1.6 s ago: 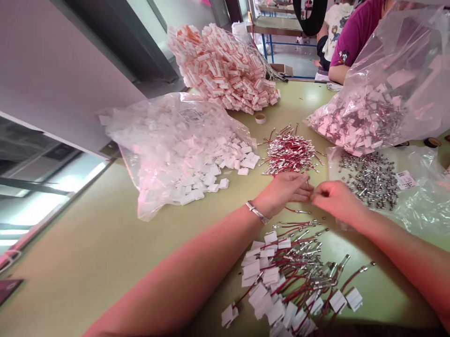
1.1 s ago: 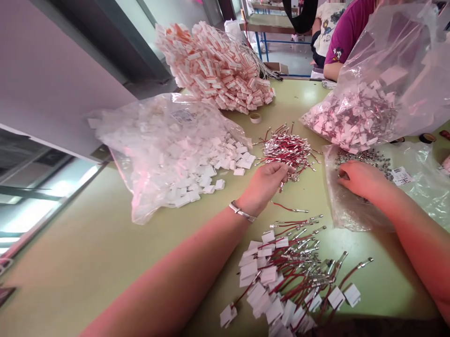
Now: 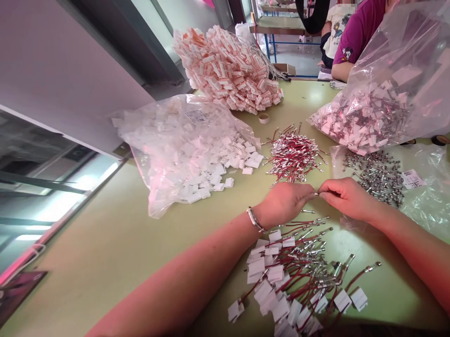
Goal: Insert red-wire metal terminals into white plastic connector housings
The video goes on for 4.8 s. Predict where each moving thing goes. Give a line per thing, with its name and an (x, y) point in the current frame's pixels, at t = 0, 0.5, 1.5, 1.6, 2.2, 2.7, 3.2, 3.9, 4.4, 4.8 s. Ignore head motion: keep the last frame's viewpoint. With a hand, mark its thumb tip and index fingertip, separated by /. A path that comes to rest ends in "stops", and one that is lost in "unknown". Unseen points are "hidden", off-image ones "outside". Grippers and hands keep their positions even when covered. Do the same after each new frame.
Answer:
red wire with metal terminals: (314, 194) (313, 211) hidden hidden hidden hidden hidden hidden hidden hidden
small bunch of red wires: hidden (307, 168) (303, 189) (300, 187) (297, 182) (299, 187) (299, 191) (302, 171) (309, 184) (313, 184)
left hand: (311, 194)/(309, 203) (314, 208)/(299, 218) (305, 177)/(308, 182) (303, 175)/(308, 180) (302, 172)/(307, 176) (304, 172)/(309, 176) (304, 173)/(306, 178) (304, 174)/(309, 173) (310, 180)/(310, 177) (314, 184)/(311, 190)
right hand: (320, 195)/(319, 202) (314, 173)/(312, 176) (312, 196)/(302, 197) (318, 185)/(309, 184) (325, 178)/(318, 174) (318, 192)/(303, 189) (315, 191)/(305, 190) (327, 168)/(322, 170) (314, 198)/(301, 198) (305, 202)/(300, 201)

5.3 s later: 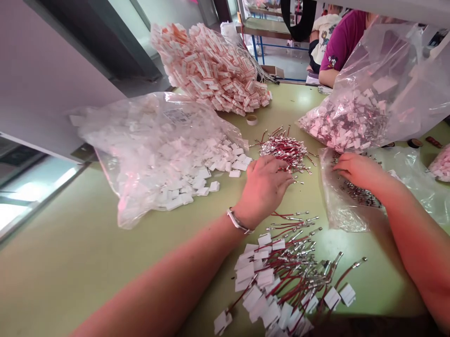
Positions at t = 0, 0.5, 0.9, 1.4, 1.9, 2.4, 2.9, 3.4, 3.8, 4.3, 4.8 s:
red wire with metal terminals: (295, 182) (288, 180) (288, 181) (289, 180) (294, 181) (294, 184) (292, 200) (288, 206) stops
red wire with metal terminals: hidden hidden hidden hidden hidden hidden (277, 163) (288, 178) (299, 184) (300, 196) (312, 169)
left hand: (292, 178)/(294, 183) (291, 176)/(293, 184) (293, 176)/(294, 182) (297, 182)/(297, 185) (301, 184)/(304, 186) (298, 186)/(298, 195) (284, 168)/(288, 172) (289, 175)/(291, 186) (299, 184)/(301, 193) (301, 198)/(297, 204) (282, 224)/(283, 193)
right hand: (340, 169)/(334, 170) (336, 169)/(336, 168) (341, 169)/(339, 166) (320, 169)/(320, 168) (307, 177)/(306, 178) (304, 185)/(305, 187) (304, 188)/(302, 189) (336, 171)/(336, 172) (303, 186)/(302, 189) (297, 197)/(307, 203) (322, 174)/(324, 179)

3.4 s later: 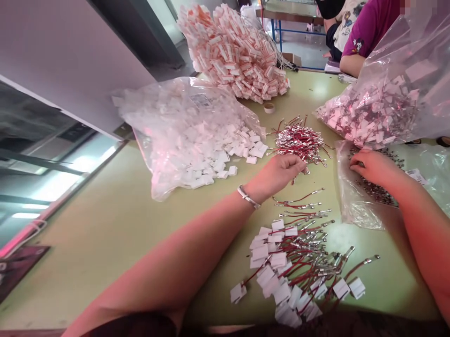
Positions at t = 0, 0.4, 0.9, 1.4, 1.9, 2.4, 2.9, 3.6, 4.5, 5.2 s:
white connector housing: hidden hidden hidden hidden hidden hidden (262, 165) (286, 181) (289, 188) (284, 224)
red wire with metal terminals: (305, 168) (316, 175) (316, 187) (330, 162) (320, 174) (330, 173) (311, 178) (295, 187) (294, 190) hidden
left hand: (307, 165)/(307, 176) (316, 175)/(317, 184) (317, 189)/(311, 195) (296, 213)/(299, 183) (300, 198)/(296, 190) (253, 162)/(257, 163) (258, 168)/(262, 163) (285, 183)/(286, 178) (292, 189)/(289, 187) (240, 170)/(241, 172)
right hand: (353, 166)/(352, 167) (320, 177)/(318, 180) (313, 187)/(323, 195) (340, 167)/(341, 172) (323, 176)/(324, 176) (322, 177)/(322, 179) (302, 177)/(302, 183) (298, 188)/(305, 197) (292, 192)/(299, 200) (301, 196)/(305, 204)

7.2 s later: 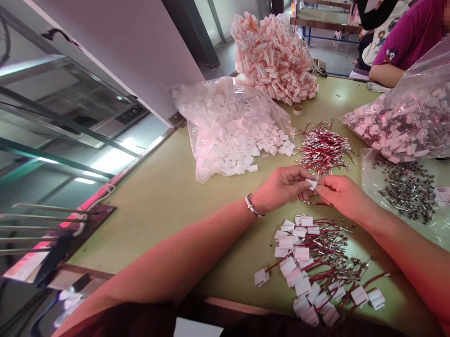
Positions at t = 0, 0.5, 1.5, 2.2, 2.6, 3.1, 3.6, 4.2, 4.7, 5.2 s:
white connector housing: (312, 184) (302, 219) stops
white connector housing: hidden hidden (299, 176) (307, 181) (310, 190) (310, 194) (304, 198) stops
white connector housing: hidden hidden hidden hidden hidden hidden hidden (298, 173) (299, 169) (307, 180)
red wire with metal terminals: hidden (320, 204) (318, 196) (317, 185) (318, 189) (318, 193) (319, 193) (321, 207) stops
left hand: (317, 185)/(318, 183) (256, 168)/(256, 169) (304, 181)/(304, 174) (310, 183)/(311, 179) (316, 195)/(314, 189) (315, 196)/(313, 193) (287, 155)/(293, 147) (289, 167)/(295, 167) (303, 174)/(305, 173) (307, 181)/(313, 176)
right hand: (313, 188)/(323, 198) (321, 190)/(318, 192) (321, 196)/(321, 200) (322, 187)/(322, 195) (322, 191)/(321, 197) (318, 195)/(323, 206) (317, 203)/(319, 214) (325, 184)/(325, 188) (324, 183)/(322, 189) (323, 186)/(322, 195)

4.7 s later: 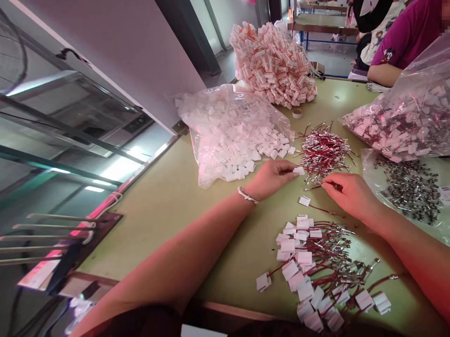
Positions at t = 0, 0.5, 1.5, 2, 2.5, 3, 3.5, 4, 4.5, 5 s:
white connector housing: (299, 171) (307, 182) (309, 199) (312, 211) stops
white connector housing: hidden hidden hidden hidden hidden hidden (307, 179) (314, 186) (314, 192) (303, 219)
red wire with metal terminals: (317, 186) (316, 186) (325, 209) (328, 218) (328, 218) (328, 218) (328, 218) (328, 218) (328, 218) hidden
red wire with metal terminals: hidden hidden (334, 181) (323, 182) (341, 166) (334, 178) (321, 183) (321, 187) (321, 192) hidden
left hand: (303, 176)/(305, 175) (307, 183)/(313, 178) (312, 204)/(317, 202) (284, 161)/(286, 166) (287, 157)/(285, 160) (276, 165)/(282, 163) (307, 171)/(310, 171) (315, 183)/(314, 183) (319, 190)/(314, 189) (279, 157)/(279, 155)
right hand: (324, 184)/(323, 191) (324, 188)/(322, 196) (346, 161)/(342, 167) (326, 184)/(324, 186) (343, 156)/(343, 158) (328, 180)/(329, 183) (322, 184)/(324, 191) (321, 186)/(324, 195) (319, 191)/(324, 201) (312, 216)/(317, 225)

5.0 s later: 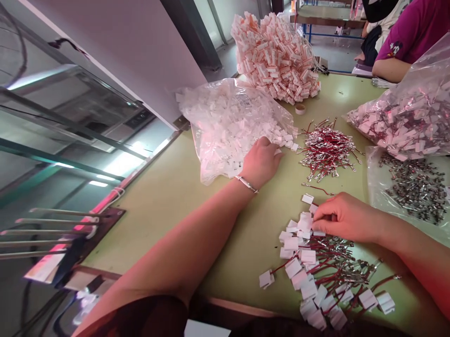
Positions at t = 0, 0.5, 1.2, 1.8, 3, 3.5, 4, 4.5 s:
white connector housing: hidden (286, 161) (310, 175) (314, 183) (316, 180) (316, 184) (324, 175) hidden
red wire with metal terminals: (319, 188) (318, 185) (321, 181) (331, 191) (334, 190) (325, 185) (340, 183) hidden
left hand: (282, 153)/(282, 151) (286, 162)/(291, 161) (311, 175)/(311, 171) (316, 186)/(318, 181) (320, 185)/(319, 177) (322, 184)/(321, 180) (276, 270)/(272, 275) (303, 267)/(295, 275)
right hand: (316, 214)/(320, 223) (319, 185)/(321, 189) (324, 185)/(326, 192) (325, 190)/(330, 196) (325, 185)/(329, 192) (322, 189)/(328, 197) (331, 183)/(337, 196) (323, 211)/(318, 216)

